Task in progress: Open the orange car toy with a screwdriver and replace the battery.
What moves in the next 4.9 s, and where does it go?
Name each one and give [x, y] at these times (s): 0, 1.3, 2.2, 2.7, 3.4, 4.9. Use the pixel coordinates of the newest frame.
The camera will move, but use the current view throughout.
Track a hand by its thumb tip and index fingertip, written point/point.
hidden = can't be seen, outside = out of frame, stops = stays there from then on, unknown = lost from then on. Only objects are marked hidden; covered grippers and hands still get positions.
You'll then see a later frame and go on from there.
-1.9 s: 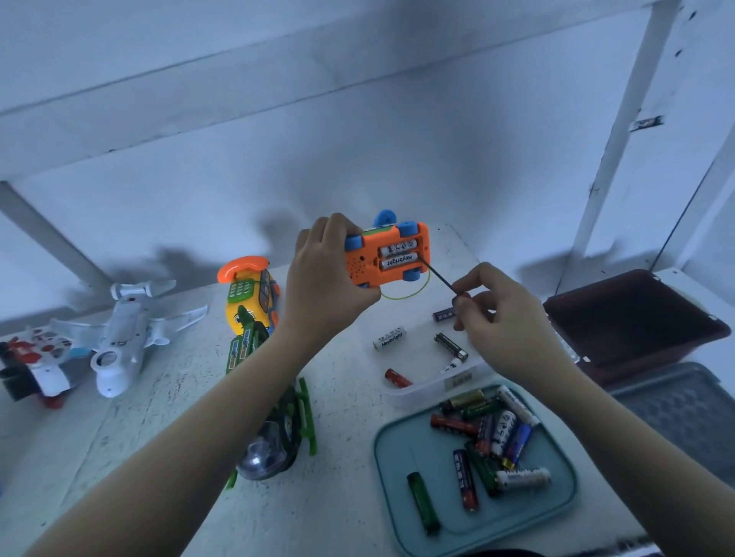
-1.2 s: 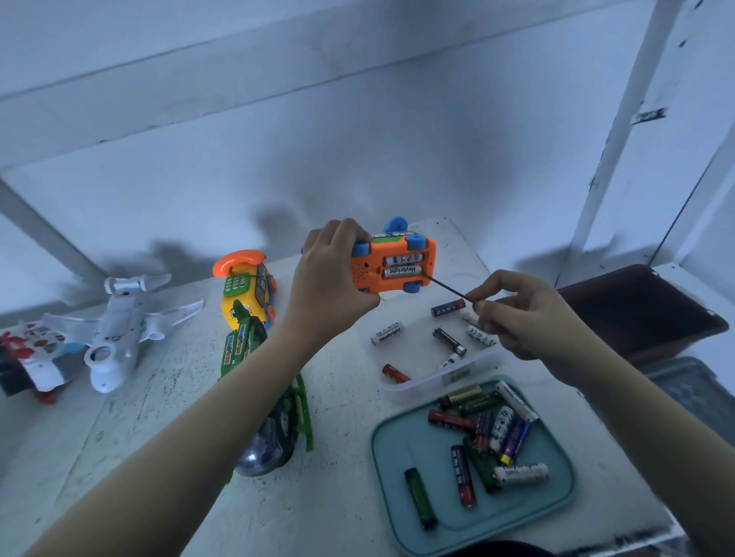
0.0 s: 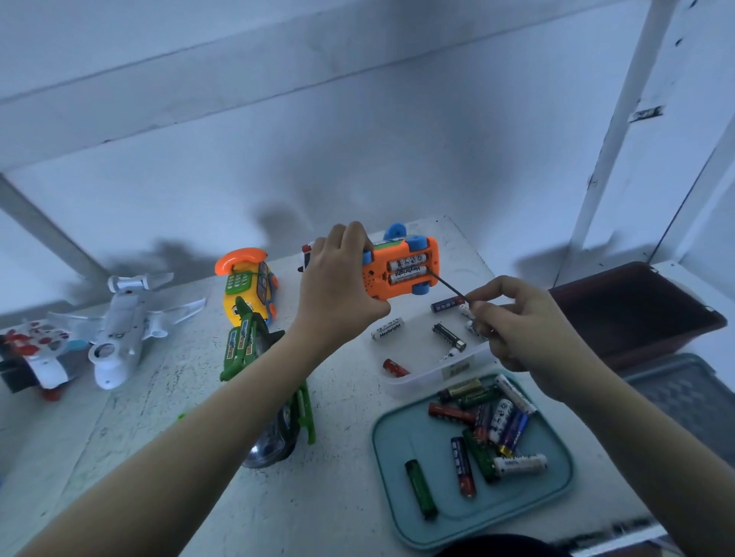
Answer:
red-handled screwdriver: [463, 297] [429, 319] [465, 305] [475, 308] [479, 296] [436, 316]
white AA battery: [408, 274] [410, 267] [414, 284] [412, 287] [437, 342] [437, 342]
left hand: [384, 297]/[364, 254] [389, 290]/[362, 246] [390, 309]/[364, 264] [385, 310]/[365, 265] [389, 316]/[367, 274] [386, 324]/[363, 277]
right hand: [474, 305]/[467, 306] [431, 322]/[429, 318] [476, 310]/[472, 313] [485, 313]/[482, 317] [486, 298]/[483, 303] [450, 322]/[448, 328]

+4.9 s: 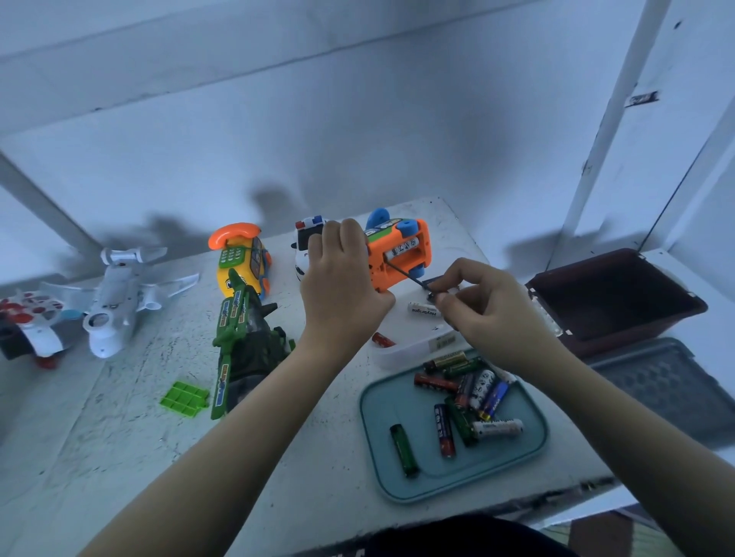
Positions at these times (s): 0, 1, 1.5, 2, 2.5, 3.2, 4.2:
red-handled screwdriver: [425, 287] [427, 296] [414, 305] [461, 275] [472, 273] [471, 268] [469, 305]
white AA battery: [401, 248] [407, 243] [404, 246] [402, 249] [404, 256] [405, 252] [399, 312]
left hand: [377, 297]/[355, 249] [385, 289]/[360, 246] [360, 291]/[369, 247] [376, 292]/[356, 249] [377, 299]/[360, 254] [375, 295]/[360, 249] [366, 291]/[360, 248]
right hand: [438, 293]/[436, 299] [431, 301]/[428, 301] [421, 309]/[420, 308] [467, 277]/[464, 280] [481, 279]/[478, 285] [479, 271]/[475, 277] [481, 300]/[477, 312]

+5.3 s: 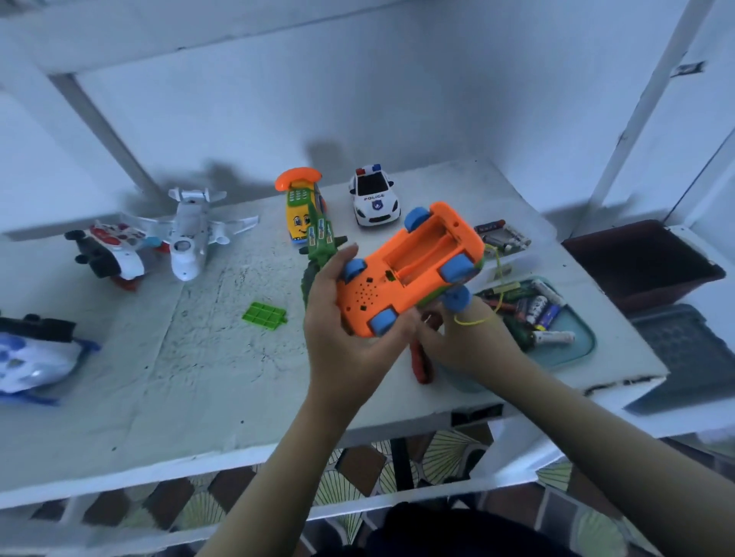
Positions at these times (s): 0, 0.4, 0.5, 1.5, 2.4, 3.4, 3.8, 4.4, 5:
orange toy car: [408, 269] [358, 359] [356, 371] [341, 365] [341, 368] [345, 364] [322, 376] [320, 366] [328, 360]
green AA battery: [474, 341] [474, 339] [473, 332] [347, 376] hidden [354, 363] hidden hidden [352, 354]
black and red AA battery: [505, 339] [505, 339] [505, 339] [505, 339] [505, 339] [425, 305] [342, 362] [347, 349] [351, 339]
left hand: [409, 306]/[354, 249] [355, 389]/[306, 323] [354, 400]/[309, 333] [343, 401]/[316, 340] [345, 401]/[316, 343] [338, 400]/[314, 338] stops
right hand: [411, 321]/[424, 328] [460, 333]/[471, 326] [464, 329]/[465, 321] [357, 358]/[367, 352] [351, 372]/[376, 375] [417, 302]/[428, 290] [315, 363]/[316, 361] [332, 384]/[330, 356] [336, 375]/[342, 350]

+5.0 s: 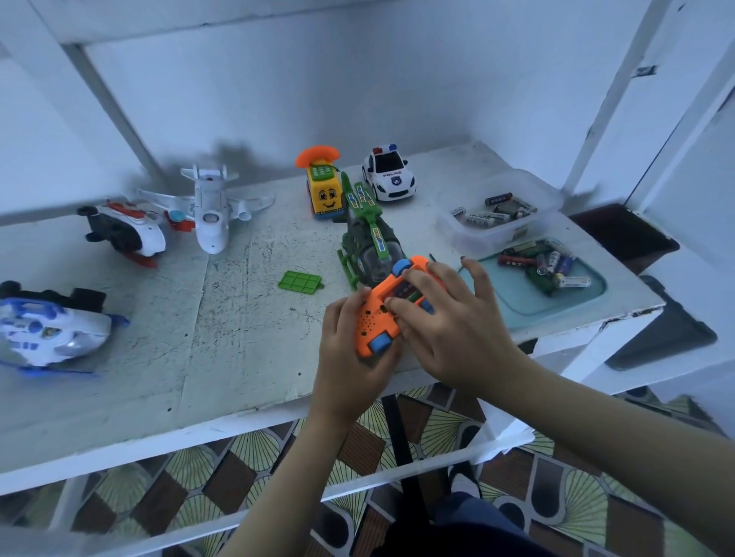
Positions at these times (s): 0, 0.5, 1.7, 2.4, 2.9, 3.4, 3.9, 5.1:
orange toy car: [388, 306] [393, 312] [201, 334] [237, 322] [238, 320] [236, 321] [235, 322] [228, 317]
green AA battery: [413, 296] [406, 306] [205, 319] [234, 302] hidden hidden hidden hidden
black and red AA battery: [400, 292] [400, 295] [180, 329] [209, 313] hidden hidden hidden hidden
green battery cover: [300, 281] [300, 281] [285, 283] [258, 265] [228, 304] [228, 302] [223, 305] [211, 304]
left hand: [401, 335]/[367, 288] [394, 340]/[365, 297] [213, 340]/[152, 341] [251, 331]/[197, 292] [256, 335]/[192, 297] [260, 335]/[215, 298] [259, 335]/[217, 305] [246, 329]/[209, 300]
right hand: [401, 315]/[398, 297] [430, 290]/[434, 258] [313, 280]/[305, 286] [275, 258]/[271, 254] [248, 296]/[254, 280] [247, 288]/[253, 275] [231, 313]/[242, 295] [284, 295]/[286, 300]

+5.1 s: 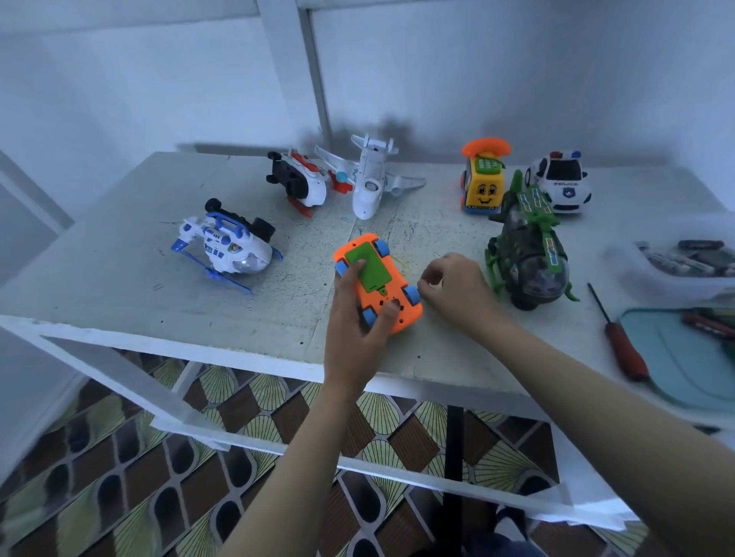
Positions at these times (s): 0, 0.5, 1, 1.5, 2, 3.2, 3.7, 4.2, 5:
orange toy car: [378, 283] [384, 284] [386, 283] [387, 284] [387, 283] [397, 288] [427, 291] [441, 290] [442, 290]
red-handled screwdriver: [621, 341] [621, 341] [621, 341] [621, 341] [621, 341] [621, 341] [615, 326] [648, 301] [531, 249]
green battery cover: [369, 266] [376, 267] [380, 266] [380, 266] [382, 265] [391, 268] [421, 270] [437, 269] [437, 269]
left hand: [390, 299]/[365, 262] [406, 310]/[374, 259] [411, 310]/[362, 250] [411, 310]/[363, 250] [414, 311]/[365, 249] [434, 330]/[375, 252] [460, 328]/[421, 253] [473, 329]/[425, 255] [474, 330]/[421, 252]
right hand: [423, 278]/[423, 284] [392, 276]/[390, 277] [397, 284]/[394, 287] [397, 288]/[394, 288] [400, 288]/[395, 286] [465, 289]/[453, 289] [585, 325]/[628, 331] [645, 298]/[657, 330] [522, 239]/[532, 195]

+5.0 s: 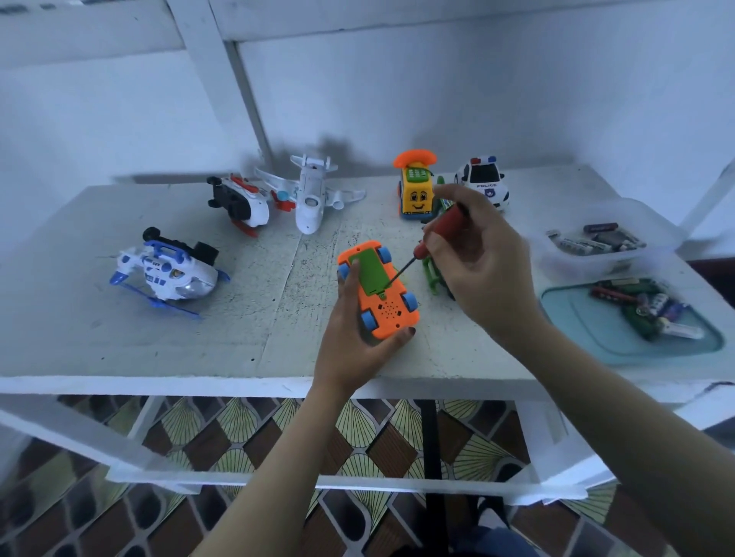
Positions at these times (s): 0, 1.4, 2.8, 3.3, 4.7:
red-handled screwdriver: [430, 240] [391, 246] [382, 262] [383, 251] [401, 251]
right hand: [433, 234]/[435, 195] [402, 222]/[384, 181] [377, 233]/[359, 213] [392, 216]/[368, 183] [392, 211]/[428, 224]

